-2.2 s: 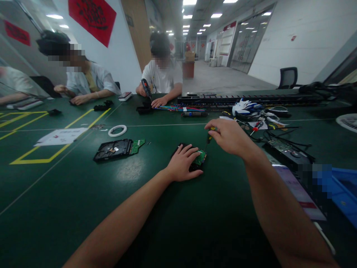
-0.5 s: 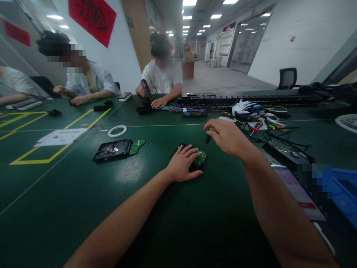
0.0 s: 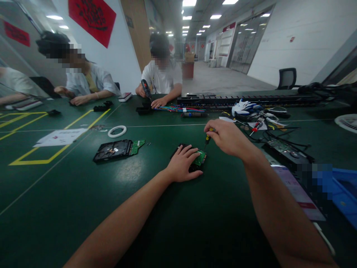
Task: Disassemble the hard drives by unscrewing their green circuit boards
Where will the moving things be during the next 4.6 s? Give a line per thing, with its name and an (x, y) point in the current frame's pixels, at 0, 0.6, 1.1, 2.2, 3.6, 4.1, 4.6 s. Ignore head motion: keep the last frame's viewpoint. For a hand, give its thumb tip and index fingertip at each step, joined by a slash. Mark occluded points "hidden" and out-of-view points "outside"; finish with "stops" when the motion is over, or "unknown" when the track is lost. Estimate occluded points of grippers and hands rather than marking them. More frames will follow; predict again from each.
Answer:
right hand: (209, 131)/(206, 133) (208, 130)/(206, 132) (209, 129)/(206, 132) (210, 130)/(207, 129) (207, 133)/(211, 131) (210, 131)/(205, 130) (204, 133)/(213, 134)

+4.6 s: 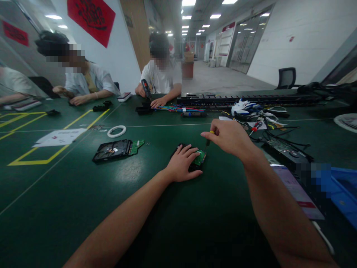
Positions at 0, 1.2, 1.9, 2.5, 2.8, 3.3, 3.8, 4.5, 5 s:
right hand: (204, 133)/(213, 134) (207, 131)/(207, 132) (206, 131)/(206, 134) (210, 132)/(205, 131) (209, 132)/(206, 130) (211, 131)/(205, 129) (211, 131)/(208, 129) (208, 131)/(207, 133) (211, 131)/(207, 129)

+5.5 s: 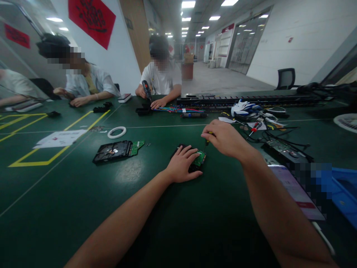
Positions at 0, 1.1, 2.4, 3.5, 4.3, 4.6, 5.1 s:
yellow and black screwdriver: (208, 141) (207, 140) (208, 139) (207, 138) (207, 139) (208, 139) (209, 134)
right hand: (204, 133)/(203, 136) (205, 133)/(205, 135) (209, 133)/(206, 130) (207, 132)/(203, 131) (207, 132)/(204, 134) (207, 135)/(204, 134) (211, 128)/(208, 127)

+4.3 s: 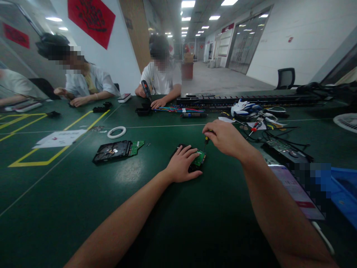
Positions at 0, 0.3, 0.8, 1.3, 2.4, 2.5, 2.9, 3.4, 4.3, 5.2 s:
yellow and black screwdriver: (207, 138) (208, 138) (209, 134) (214, 122) (176, 160) (178, 160) (183, 161) (193, 155) (202, 164) (214, 159)
black hard drive with green board attached: (188, 159) (188, 159) (188, 158) (188, 147) (187, 140) stops
black hard drive without board: (113, 152) (113, 152) (113, 152) (113, 152) (109, 151) (110, 151) (104, 159) (129, 177) (179, 169) (179, 168)
loose green circuit board: (136, 147) (136, 147) (136, 147) (136, 147) (136, 145) (137, 144) (132, 150) (161, 168) (198, 169) (191, 163)
left hand: (202, 174)/(201, 154) (202, 174)/(202, 154) (202, 173)/(201, 153) (202, 159)/(197, 140) (137, 144)/(134, 136) (139, 146)/(137, 139) (135, 151)/(132, 145) (164, 172)/(160, 160) (187, 176)/(182, 155) (192, 177)/(188, 159)
right hand: (207, 132)/(204, 134) (207, 135)/(204, 134) (211, 127)/(208, 126) (216, 117)/(216, 115) (184, 160)/(177, 156) (185, 161)/(179, 156) (184, 168)/(180, 157) (194, 160)/(195, 153) (197, 174)/(201, 160) (205, 158)/(204, 156)

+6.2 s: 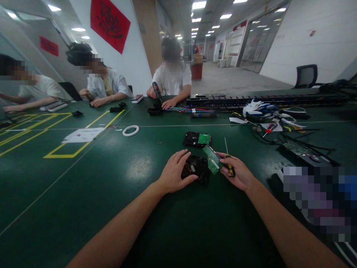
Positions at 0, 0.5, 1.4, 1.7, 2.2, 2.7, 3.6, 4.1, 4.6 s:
yellow and black screwdriver: (229, 161) (227, 159) (227, 159) (224, 158) (222, 158) (223, 158) (216, 159) (219, 162) (219, 161)
loose green circuit board: (211, 159) (211, 155) (207, 160) (206, 163) (203, 160) (206, 159) (206, 164) (206, 165) (207, 168)
left hand: (196, 177)/(193, 153) (200, 174)/(194, 154) (194, 168)/(195, 166) (202, 182)/(199, 162) (199, 174)/(199, 164) (190, 164)/(192, 163) (199, 176)/(200, 165) (194, 168)/(197, 165) (197, 174)/(203, 168)
right hand: (220, 159)/(216, 154) (217, 156)/(219, 154) (217, 156)/(215, 158) (212, 160)/(210, 154) (212, 158)/(211, 156) (212, 160)/(213, 152) (209, 165)/(209, 153) (212, 158)/(209, 159) (212, 161)/(208, 158)

